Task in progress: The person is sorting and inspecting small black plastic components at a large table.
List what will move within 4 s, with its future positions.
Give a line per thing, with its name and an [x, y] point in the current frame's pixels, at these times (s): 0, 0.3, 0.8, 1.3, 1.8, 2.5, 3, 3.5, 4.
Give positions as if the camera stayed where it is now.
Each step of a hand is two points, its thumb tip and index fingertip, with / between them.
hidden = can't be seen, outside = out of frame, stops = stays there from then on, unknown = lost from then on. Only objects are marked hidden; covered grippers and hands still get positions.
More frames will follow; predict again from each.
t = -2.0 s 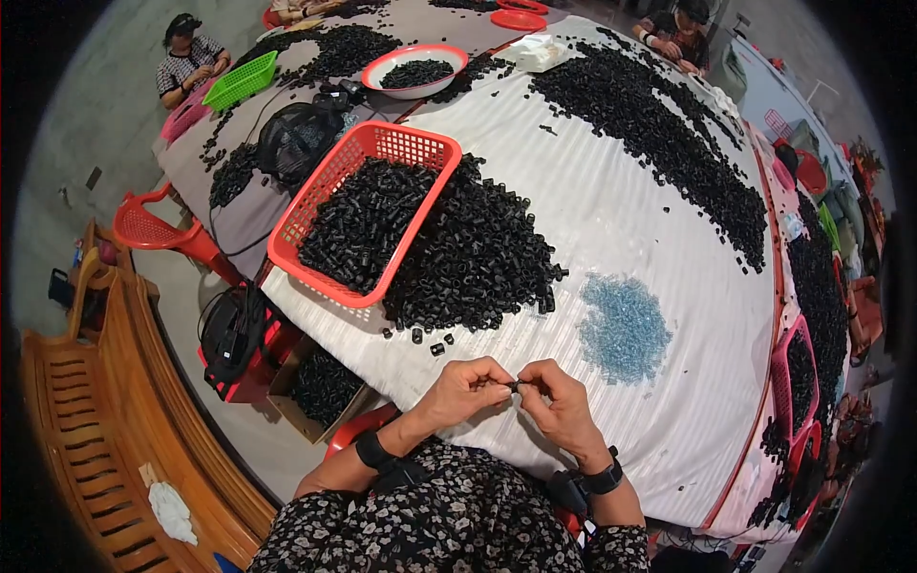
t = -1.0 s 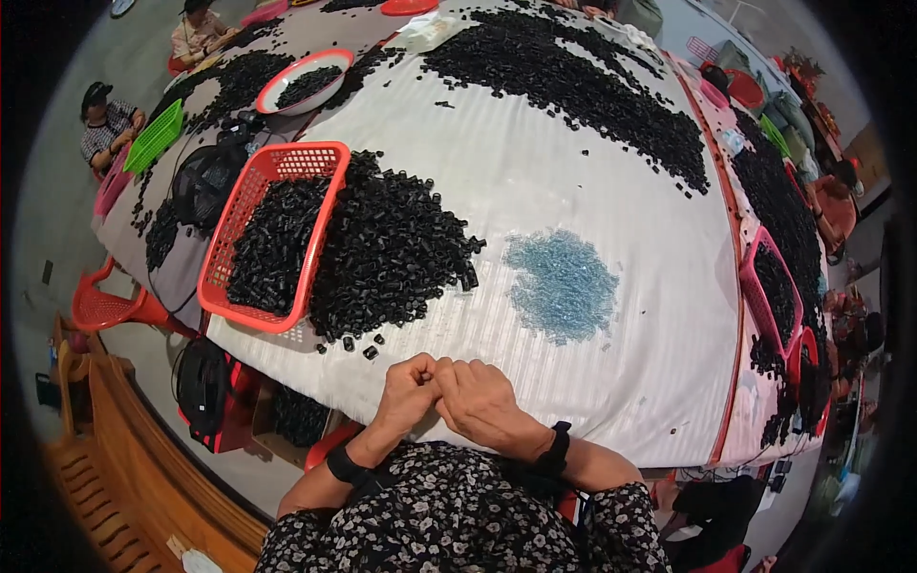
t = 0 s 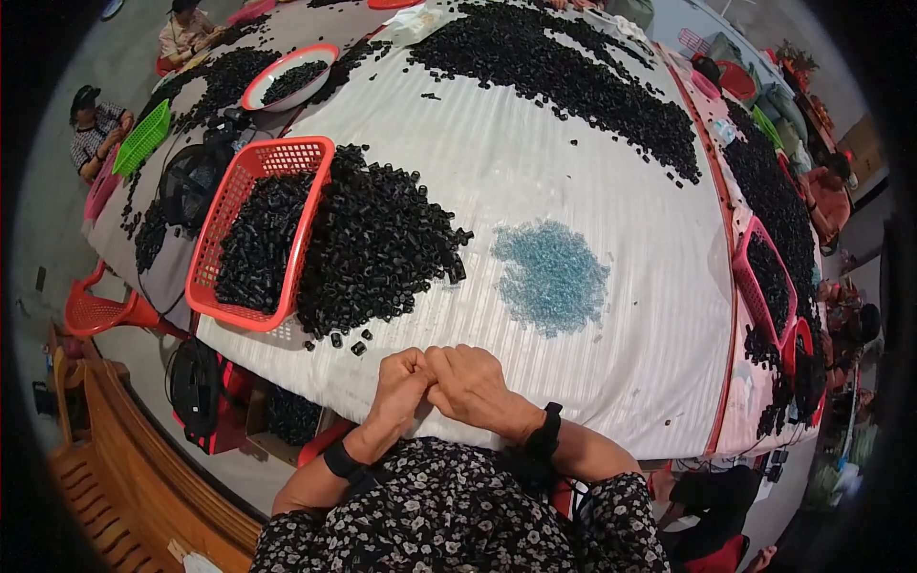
small black plastic component: hidden hidden [442, 363] [454, 365] [455, 370] [459, 375] [461, 375] hidden hidden
left hand: [439, 366]/[435, 374] [436, 368]/[439, 370] [434, 362]/[438, 361] [444, 364]/[452, 359] [448, 371]/[454, 367] [451, 377]/[457, 373] [454, 376]/[459, 374] [455, 373]/[453, 377] [452, 373]/[449, 378]
right hand: [438, 382]/[434, 361] [439, 376]/[440, 353] [442, 376]/[443, 355] [468, 366]/[458, 357] [468, 370]/[462, 360] [474, 382]/[465, 369] [470, 381]/[465, 369] [456, 393]/[458, 375] [454, 386]/[454, 371]

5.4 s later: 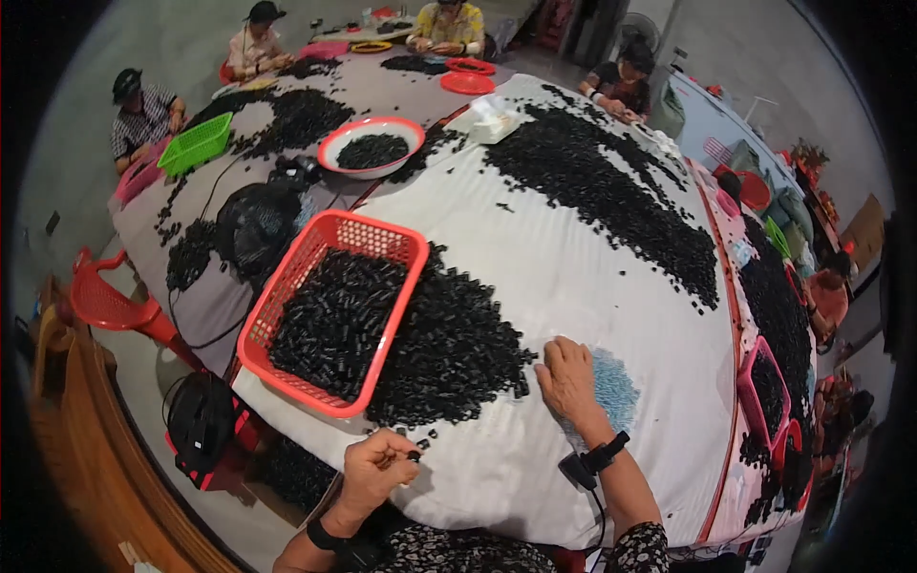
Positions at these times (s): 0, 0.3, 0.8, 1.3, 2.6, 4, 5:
small black plastic component: [414, 456] [426, 440] hidden hidden hidden hidden hidden
small black plastic component: [402, 431] [402, 431] [402, 431] [402, 431] [402, 431] [472, 442] [491, 450]
tiny translucent blue insert: hidden hidden hidden hidden [486, 468] [503, 444] [499, 446]
left hand: [415, 459]/[413, 448] [429, 451]/[424, 440] [319, 438]/[323, 436] [259, 423]/[254, 414] [468, 462]/[466, 462] [462, 443]/[466, 431] [491, 454]/[484, 442]
right hand: [544, 363]/[552, 346] [559, 383]/[560, 375] [513, 408]/[515, 408] [531, 414]/[533, 412] [489, 471]/[490, 466] [509, 448]/[507, 441] [504, 445]/[503, 440]

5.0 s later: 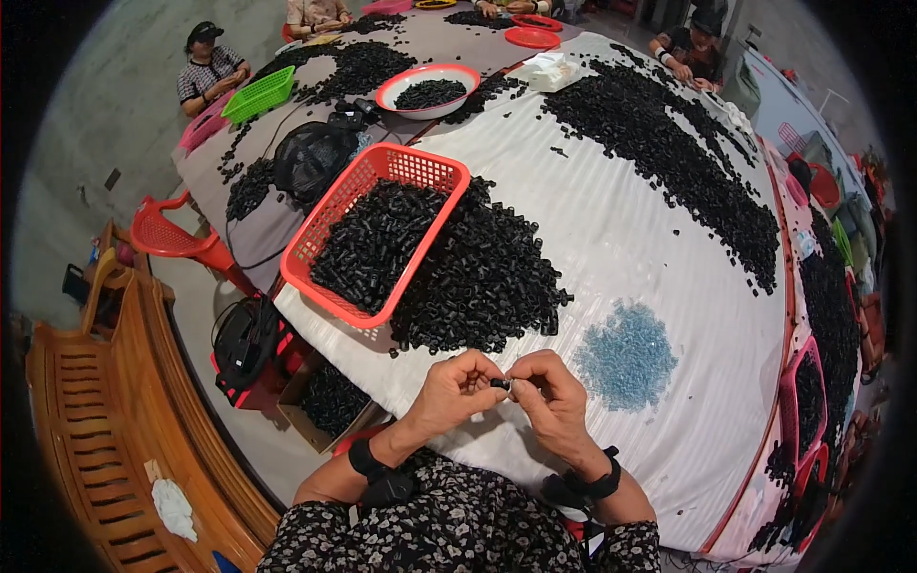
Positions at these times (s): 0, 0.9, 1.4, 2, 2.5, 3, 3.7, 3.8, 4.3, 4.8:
small black plastic component: [500, 384] [509, 391] [500, 409] [499, 408] [500, 410] [502, 425] [498, 421] [496, 422] [489, 400] [481, 396]
small black plastic cap: hidden hidden hidden hidden hidden hidden hidden hidden [500, 373] [488, 391]
left hand: [502, 391]/[499, 377] [504, 399]/[509, 387] [498, 411]/[499, 406] [495, 408]/[499, 406] [495, 410]/[501, 408] [496, 423]/[503, 422] [494, 421]/[498, 422] [490, 421]/[495, 423] [481, 399]/[488, 398] [476, 399]/[480, 393]
right hand: [515, 382]/[516, 377] [523, 395]/[521, 389] [515, 421]/[512, 409] [523, 372]/[529, 364] [528, 373]/[534, 368] [524, 371]/[527, 367] [491, 358]/[493, 350] [500, 340]/[499, 330] [502, 377]/[503, 374] [494, 394]/[492, 386]

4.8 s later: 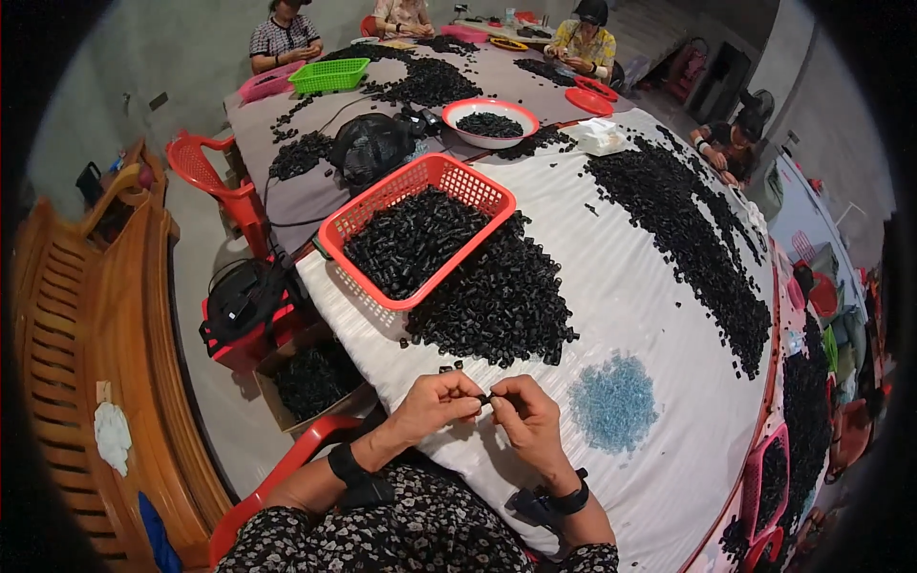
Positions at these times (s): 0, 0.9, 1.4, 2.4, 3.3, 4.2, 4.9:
left hand: [475, 402]/[479, 398] [481, 404]/[482, 400] [482, 402]/[479, 401] [481, 404]/[474, 408] [427, 297]/[429, 292] [439, 373]/[443, 368] [535, 396]/[539, 399]
right hand: [495, 400]/[494, 392] [501, 404]/[498, 390] [492, 411]/[492, 394] [475, 416]/[484, 396] [569, 391]/[574, 389] [583, 379]/[586, 373] [569, 386]/[567, 386]

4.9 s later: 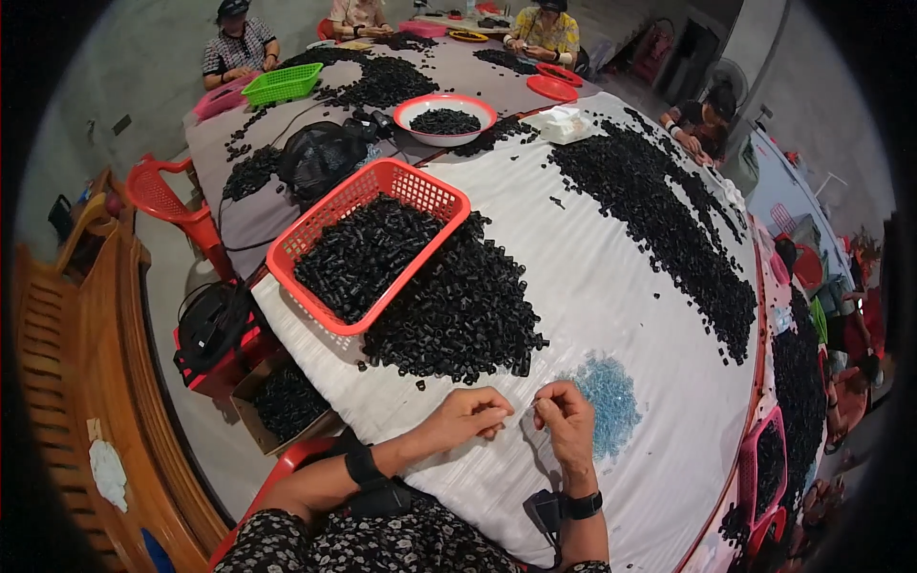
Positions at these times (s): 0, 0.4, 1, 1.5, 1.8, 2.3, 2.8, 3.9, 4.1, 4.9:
small black plastic component: hidden hidden [473, 403] [464, 414] [460, 411] [463, 415] [457, 413] [462, 417] [460, 423] [442, 450]
tiny translucent blue insert: [534, 403] [517, 405] [511, 402] [472, 410] [473, 408] [475, 407] [475, 410] [473, 411] hidden hidden
left hand: [504, 413]/[510, 414] [512, 408]/[511, 419] [473, 410]/[478, 398] [463, 419]/[470, 410] [458, 417]/[465, 406] [459, 423]/[465, 410] [463, 423]/[458, 409] [460, 427]/[464, 416] [460, 432]/[463, 422] [442, 454]/[450, 451]
right hand: [540, 399]/[539, 398] [521, 408]/[521, 406] [517, 404]/[516, 398] [479, 410]/[478, 408] [481, 412]/[481, 408] [480, 411]/[481, 407] [481, 409]/[481, 404] [477, 415]/[478, 412] [473, 426]/[475, 421] [450, 450]/[455, 443]

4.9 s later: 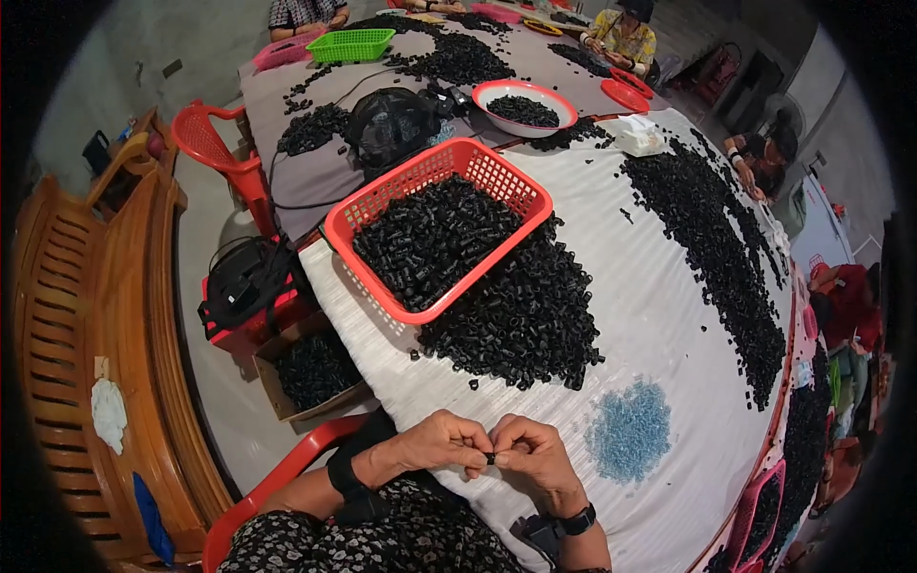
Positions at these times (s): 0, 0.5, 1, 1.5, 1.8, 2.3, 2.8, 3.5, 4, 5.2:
small black plastic component: [489, 457] [484, 439] [474, 441] [472, 429] [469, 429] [471, 438] [472, 432] [454, 402] [468, 396] [478, 407]
small black plastic cap: [474, 384] [474, 384] [474, 384] [474, 384] [474, 384] [474, 384] [474, 384] [482, 390] [488, 394] [485, 406]
left hand: [483, 459]/[491, 456] [478, 443]/[482, 439] [470, 446]/[473, 443] [469, 436]/[471, 430] [466, 432]/[471, 426] [466, 440]/[471, 432] [467, 435]/[471, 427] [449, 405]/[454, 402] [462, 399]/[467, 395] [473, 410]/[471, 406]
right hand: [496, 458]/[501, 451] [493, 442]/[495, 442] [480, 438]/[484, 449] [480, 428]/[483, 435] [479, 430]/[481, 425] [480, 436]/[486, 438] [477, 427]/[482, 442] [480, 400]/[478, 390] [492, 398]/[492, 390] [483, 415]/[488, 403]

